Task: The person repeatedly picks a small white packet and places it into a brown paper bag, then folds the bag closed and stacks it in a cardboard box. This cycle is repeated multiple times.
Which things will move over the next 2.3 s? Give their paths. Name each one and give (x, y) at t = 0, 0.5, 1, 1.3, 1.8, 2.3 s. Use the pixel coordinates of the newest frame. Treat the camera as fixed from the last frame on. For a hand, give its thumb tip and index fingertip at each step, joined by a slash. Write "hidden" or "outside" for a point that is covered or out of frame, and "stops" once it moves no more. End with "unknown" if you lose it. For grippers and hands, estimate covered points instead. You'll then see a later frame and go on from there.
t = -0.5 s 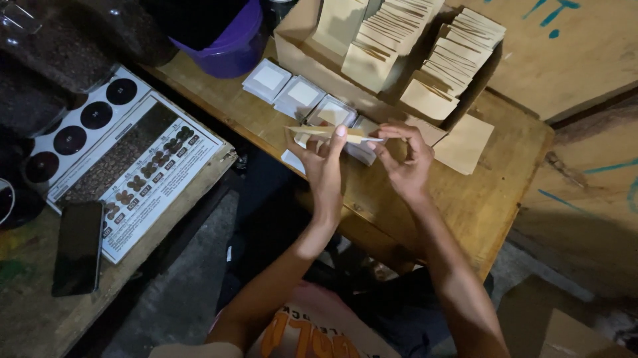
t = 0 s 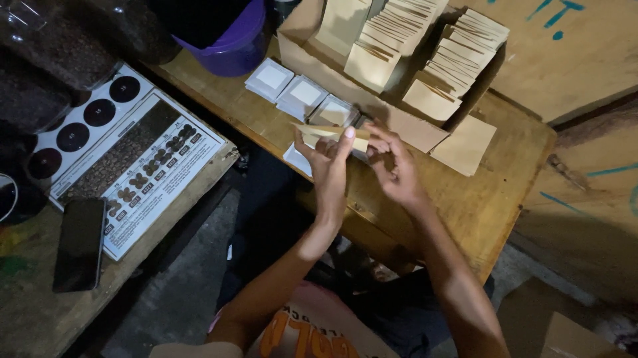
brown paper bag: (334, 135) (361, 137) (400, 128) (371, 114) (338, 118) (356, 99)
left hand: (350, 131)/(296, 132) (352, 124)/(335, 126) (389, 157)/(385, 143) (368, 142)/(350, 121) (312, 122)/(312, 113) (326, 96)/(330, 92)
right hand: (371, 154)/(369, 126) (362, 150)/(380, 119) (414, 122)/(418, 108) (374, 146)/(383, 123) (367, 161)/(363, 134) (384, 104)/(390, 100)

